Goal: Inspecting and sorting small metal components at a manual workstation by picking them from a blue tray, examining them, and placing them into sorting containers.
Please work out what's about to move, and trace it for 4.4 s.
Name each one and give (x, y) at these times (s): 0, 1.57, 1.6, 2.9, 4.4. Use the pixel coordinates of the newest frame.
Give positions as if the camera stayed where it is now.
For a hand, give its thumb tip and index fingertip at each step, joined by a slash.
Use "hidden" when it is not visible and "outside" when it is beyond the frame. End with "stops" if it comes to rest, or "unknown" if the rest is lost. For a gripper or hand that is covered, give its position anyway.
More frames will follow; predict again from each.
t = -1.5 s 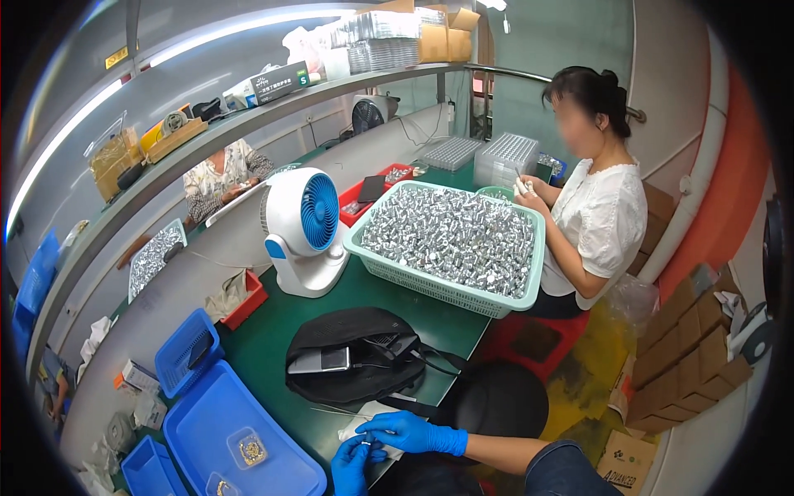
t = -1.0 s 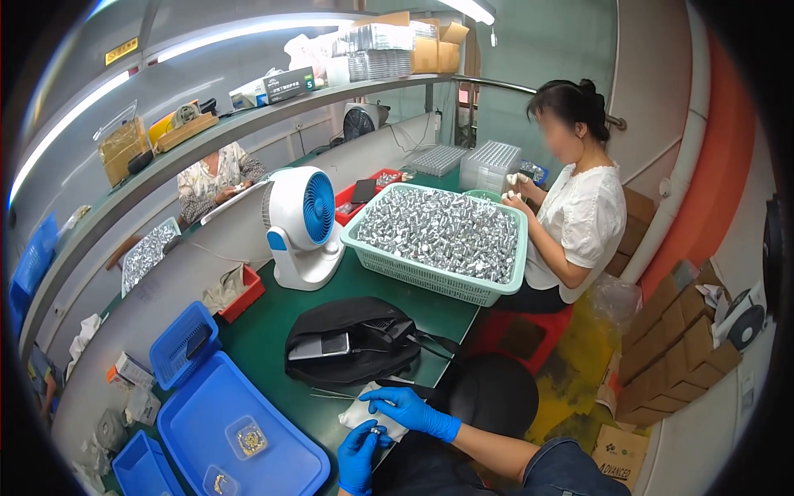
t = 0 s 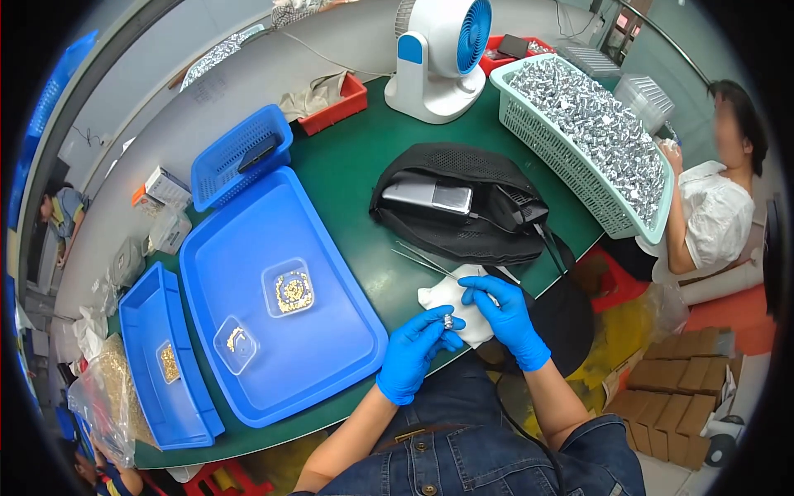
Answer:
left hand: (440, 323)/(450, 306) (449, 330)/(451, 322) (449, 330)/(451, 321) (447, 331)/(451, 325) (476, 350)/(479, 333)

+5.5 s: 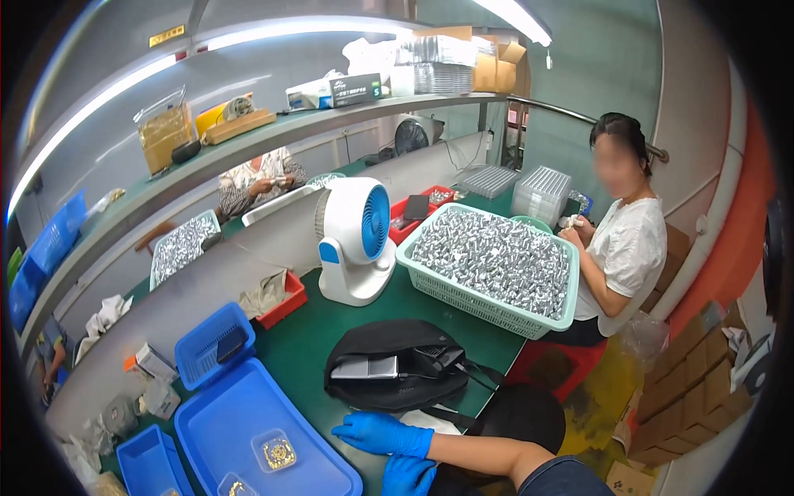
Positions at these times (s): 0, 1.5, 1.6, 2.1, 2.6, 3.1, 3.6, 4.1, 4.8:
right hand: (343, 438)/(334, 430) (336, 443)/(349, 435) (337, 441)/(349, 434) (340, 438)/(348, 431) (342, 435)/(347, 429) (342, 436)/(344, 429) (339, 435)/(341, 429) (351, 433)/(350, 429) (348, 431)/(350, 426)

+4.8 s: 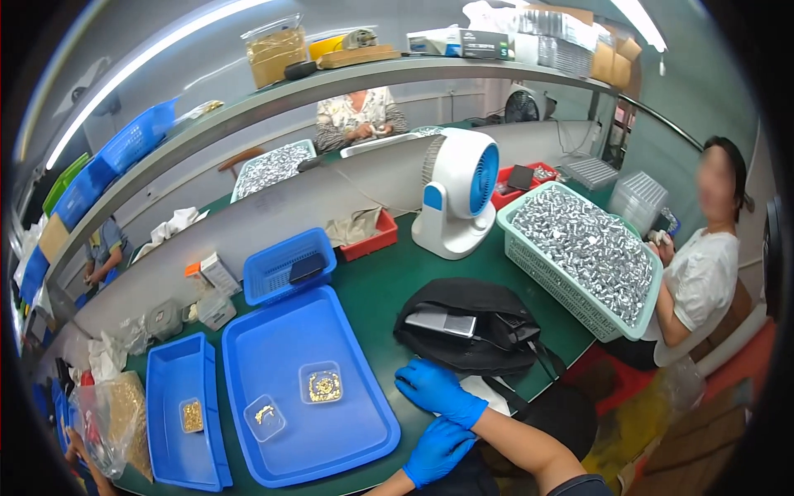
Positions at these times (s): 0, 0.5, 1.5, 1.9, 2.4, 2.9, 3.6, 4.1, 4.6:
silver metal cylinder: hidden hidden (495, 351) (593, 333) hidden hidden hidden hidden (578, 474)
left hand: (471, 443)/(476, 433) (465, 443)/(470, 434) (467, 441)/(471, 433) (468, 441)/(471, 433) (469, 441)/(472, 432) (469, 437)/(471, 428) (462, 435)/(464, 418) (459, 434)/(463, 422) (459, 437)/(464, 428)
right hand: (398, 382)/(402, 377) (392, 380)/(396, 376) (503, 320)/(515, 294) (605, 299)/(602, 278) (480, 352)/(480, 344) (516, 408)/(516, 401) (548, 443)/(556, 439) (565, 430)/(569, 423) (589, 436)/(586, 444)

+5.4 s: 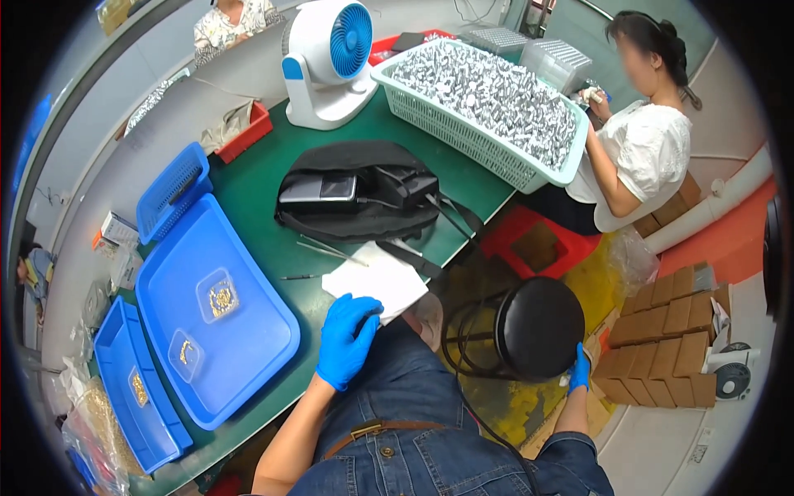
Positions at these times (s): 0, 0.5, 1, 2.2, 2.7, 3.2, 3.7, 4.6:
silver metal cylinder: (564, 379) hidden hidden (430, 64) hidden hidden hidden hidden
black smartphone: (408, 41) (408, 41) (408, 41) (405, 43) (424, 51) (434, 33) stops
small clear plastic bag of parts: (386, 52) (386, 52) (386, 52) (386, 52) (386, 52) (389, 57) outside outside
left hand: (374, 319)/(377, 309) (377, 325)/(380, 311) (369, 295)/(361, 292) (353, 223)/(339, 229) (351, 225)/(338, 234) (355, 229)/(340, 234) (374, 155)/(365, 151) (411, 33)/(384, 44)
right hand: (581, 342)/(575, 359) (621, 207)/(622, 197) (437, 26)/(434, 22) (420, 39)/(420, 49) (432, 44)/(439, 47) (398, 63)/(401, 66) (403, 4)/(404, 6) outside

